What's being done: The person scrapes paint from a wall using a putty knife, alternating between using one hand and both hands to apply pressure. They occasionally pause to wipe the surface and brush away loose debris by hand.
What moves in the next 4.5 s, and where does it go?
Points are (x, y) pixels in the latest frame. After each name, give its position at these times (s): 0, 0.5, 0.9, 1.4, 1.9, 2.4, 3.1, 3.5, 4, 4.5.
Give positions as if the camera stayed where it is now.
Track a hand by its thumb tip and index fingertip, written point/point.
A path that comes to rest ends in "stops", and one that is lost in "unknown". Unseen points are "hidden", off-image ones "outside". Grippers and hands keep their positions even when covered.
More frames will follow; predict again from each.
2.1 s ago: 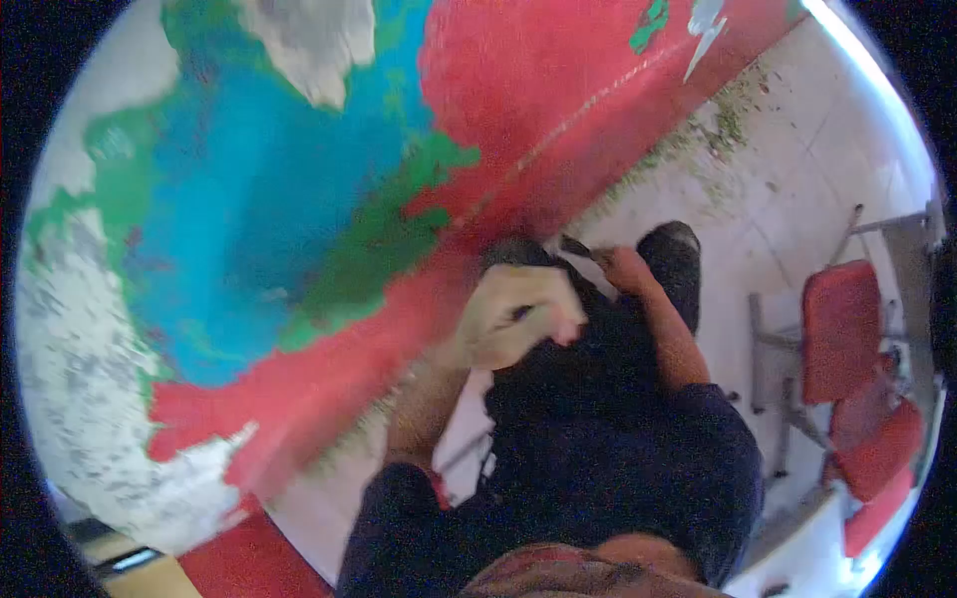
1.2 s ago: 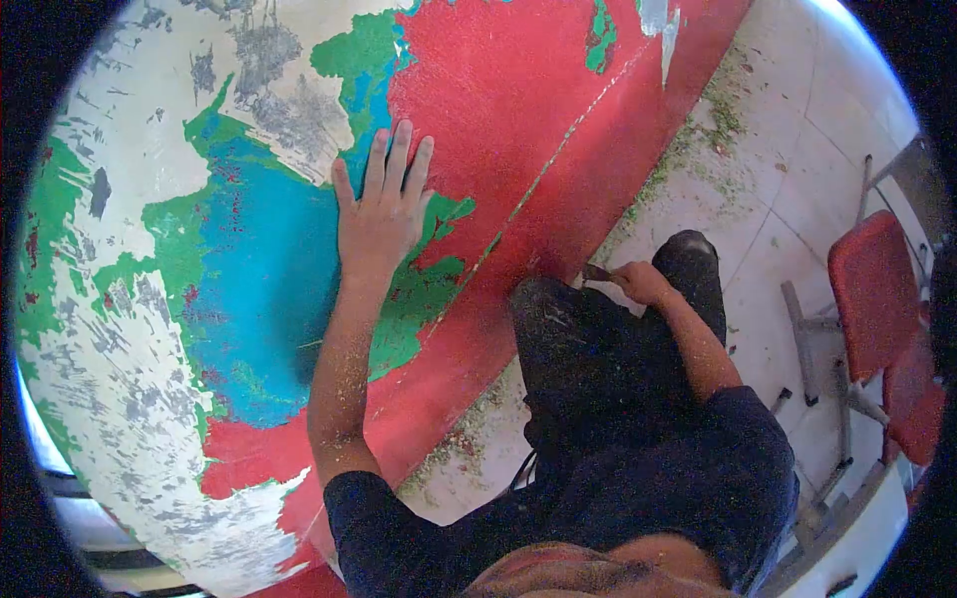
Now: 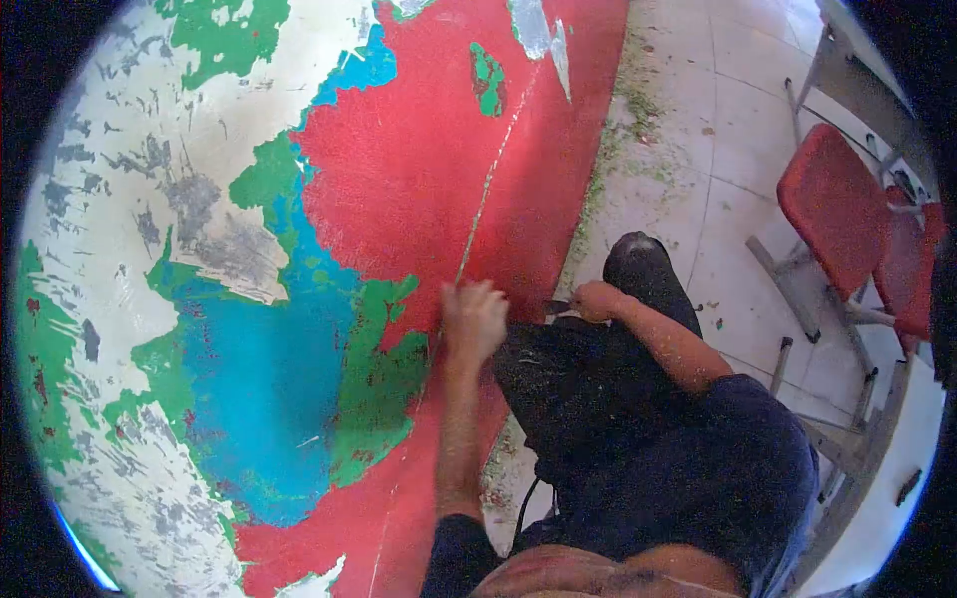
metal putty knife: (567, 306) (567, 307) (569, 311) (567, 316) (566, 320) (565, 320) (482, 296) (267, 298) (271, 289) (257, 283)
left hand: (504, 307)/(498, 297) (575, 327)/(564, 303) (570, 326)/(557, 299) (561, 329)/(554, 302) (560, 330)/(553, 312) (561, 328)/(550, 309) (470, 297)/(481, 283) (212, 281)/(246, 252) (221, 252)/(252, 249) (221, 248)/(248, 248)
right hand: (579, 309)/(579, 309) (578, 310)/(578, 307) (572, 313)/(576, 311) (572, 316)/(579, 313) (575, 318)/(579, 314) (575, 320)/(577, 314) (509, 307)/(496, 294) (310, 318)/(286, 286) (305, 303)/(295, 283) (291, 298)/(284, 290)

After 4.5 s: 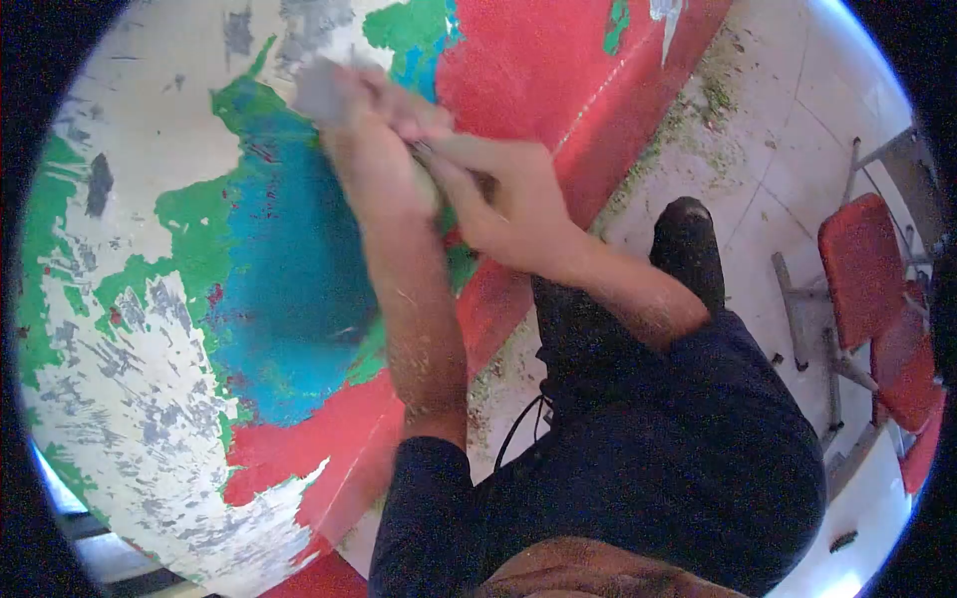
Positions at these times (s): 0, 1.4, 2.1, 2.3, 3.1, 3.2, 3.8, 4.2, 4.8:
metal putty knife: (386, 132) (360, 109) (374, 132) (376, 142) (412, 153) (421, 165) (420, 169) (433, 180) (441, 197)
left hand: (346, 77)/(388, 87) (321, 56)/(361, 62) (327, 85)/(364, 88) (341, 87)/(377, 90) (367, 104)/(399, 114) (370, 101)/(401, 111) (375, 112)/(409, 123) (399, 129)/(430, 142) (405, 147)/(432, 159)
right hand: (430, 161)/(416, 150) (426, 160)/(417, 150) (420, 178)/(405, 155) (435, 192)/(419, 175) (458, 193)/(448, 172) (464, 205)/(455, 196) (465, 208)/(454, 183) (474, 219)/(462, 195) (484, 237)/(471, 217)

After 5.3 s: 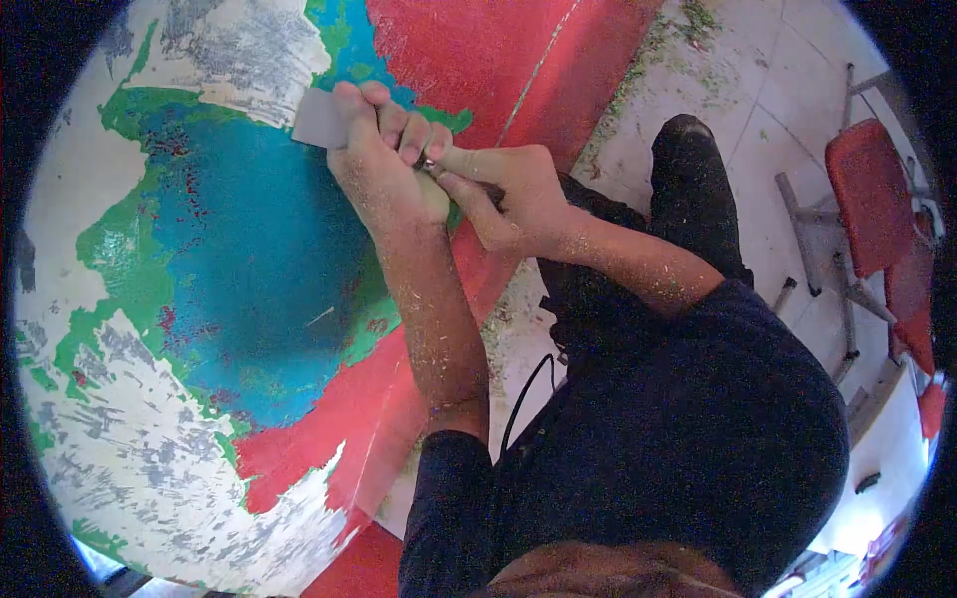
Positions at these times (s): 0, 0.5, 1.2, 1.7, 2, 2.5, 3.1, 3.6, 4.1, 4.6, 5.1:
metal putty knife: (389, 147) (334, 131) (392, 162) (374, 177) (370, 174) (373, 173) (379, 165) (393, 175) (395, 176) (405, 165) (411, 176)
left hand: (338, 90)/(382, 101) (289, 86)/(338, 93) (335, 112)/(375, 122) (312, 130)/(351, 137) (311, 128)/(355, 136) (323, 120)/(360, 130) (323, 120)/(360, 130) (323, 130)/(357, 139) (321, 125)/(367, 135) (331, 107)/(374, 122) (361, 127)/(391, 139)
right hand: (451, 182)/(434, 159) (420, 177)/(397, 156) (453, 186)/(434, 165) (435, 205)/(427, 195) (432, 199)/(417, 192) (435, 201)/(419, 190) (438, 188)/(417, 172) (449, 208)/(433, 193) (448, 208)/(431, 195) (452, 190)/(433, 176) (462, 214)/(446, 195)

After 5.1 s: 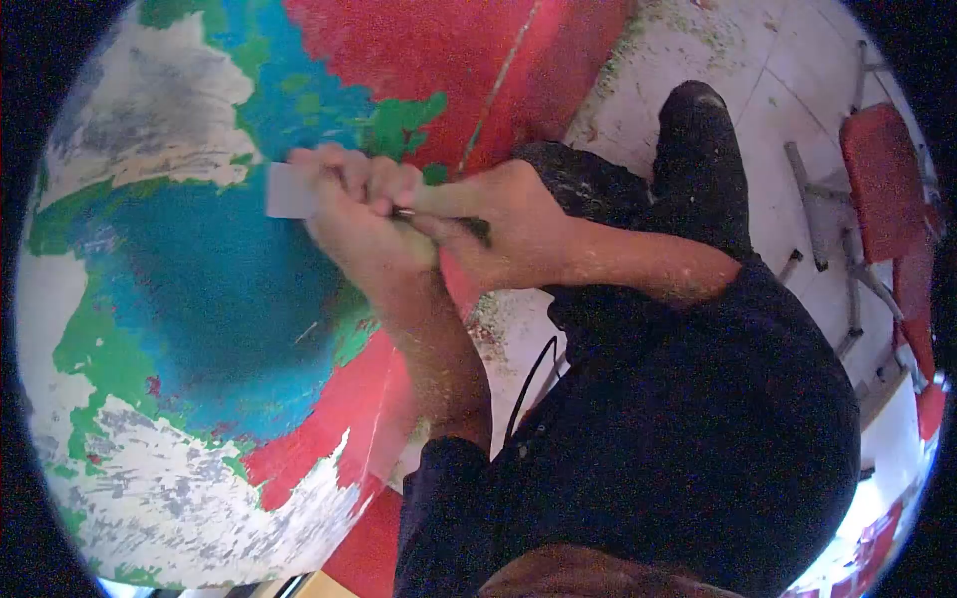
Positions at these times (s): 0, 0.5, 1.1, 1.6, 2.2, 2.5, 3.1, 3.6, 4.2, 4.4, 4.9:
metal putty knife: (366, 202) (363, 206) (356, 200) (307, 199) (269, 217) (254, 225) (268, 207) (213, 205) (157, 214) (146, 212) (129, 186)
left hand: (300, 154)/(338, 161) (296, 159)/(333, 164) (285, 155)/(325, 157) (224, 160)/(263, 160) (195, 185)/(262, 181) (170, 194)/(226, 187) (182, 169)/(232, 149) (131, 165)/(172, 146) (96, 165)/(126, 147) (77, 161)/(112, 135) (85, 134)/(114, 108)
right hand: (431, 237)/(411, 215) (437, 231)/(415, 209) (406, 215)/(383, 198) (387, 217)/(360, 194) (357, 224)/(332, 209) (323, 235)/(302, 222) (337, 227)/(335, 221) (293, 228)/(299, 217) (239, 225)/(247, 212) (203, 226)/(216, 219) (171, 205)/(187, 192)

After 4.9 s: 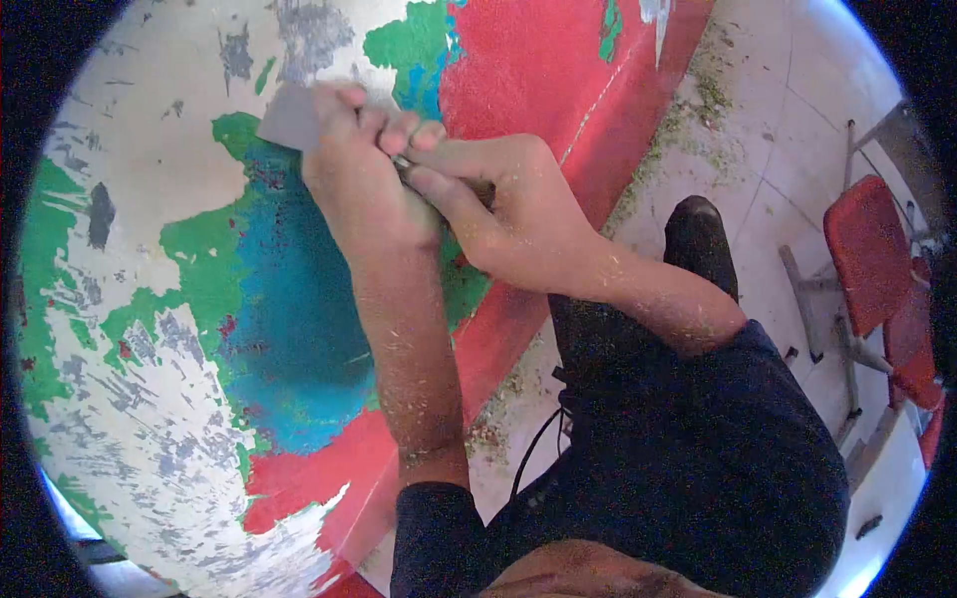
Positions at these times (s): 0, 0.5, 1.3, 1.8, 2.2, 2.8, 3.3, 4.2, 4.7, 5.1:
metal putty knife: (366, 148) (376, 150) (375, 128) (316, 63) (740, 151) (786, 185) (663, 221) (136, 188) (96, 175) hidden
left hand: (330, 93)/(363, 96) (333, 78)/(365, 82) (347, 70)/(376, 73) (297, 18)/(345, 18) (436, 136)/(388, 77) (185, 200)/(107, 235) (540, 261)/(545, 237) (91, 208)/(116, 155) (72, 181)/(85, 136) unknown
right hand: (416, 171)/(412, 173) (433, 177)/(429, 184) (431, 152)/(430, 159) (390, 92)/(387, 102) (756, 186)/(745, 158) (793, 221)/(788, 190) (671, 271)/(673, 214) (193, 165)/(186, 156) (125, 149)/(135, 146) (95, 129)/(96, 134)

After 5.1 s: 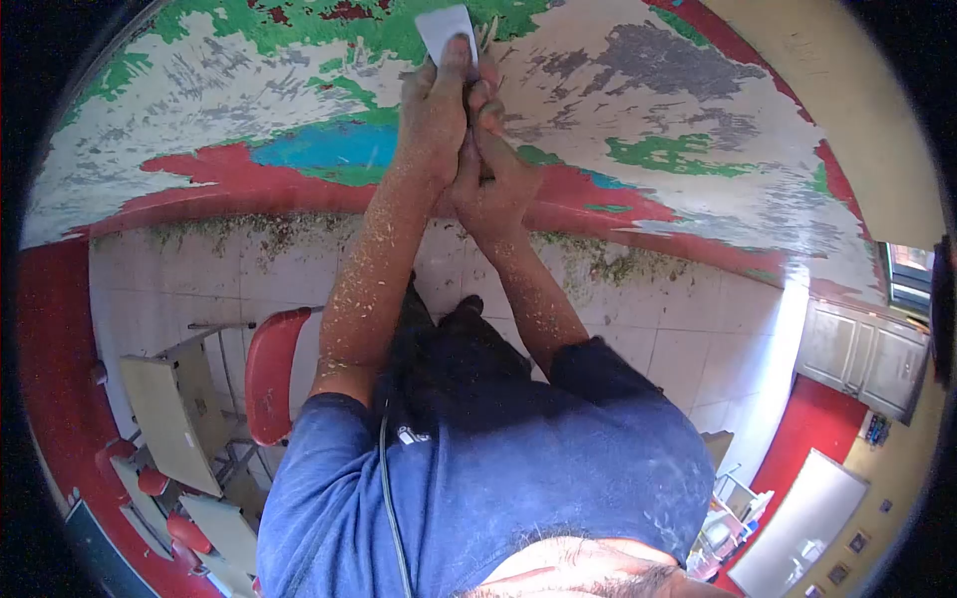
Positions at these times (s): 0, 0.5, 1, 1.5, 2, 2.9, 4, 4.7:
metal putty knife: (461, 90) (499, 100) (488, 119) (476, 163) (510, 215) (276, 211) (266, 201) (275, 167)
left hand: (452, 43)/(484, 79) (505, 60)/(527, 104) (495, 78)/(514, 117) (486, 139)/(493, 166) (316, 123)/(321, 116) (297, 196)/(306, 211) (282, 182)/(291, 194) (298, 154)/(291, 169)
right hand: (482, 153)/(480, 129) (501, 165)/(500, 143) (494, 175)/(495, 151) (485, 208)/(484, 180) (479, 228)/(511, 215) (262, 231)/(281, 213) (254, 224)/(263, 210) (261, 190)/(244, 191)

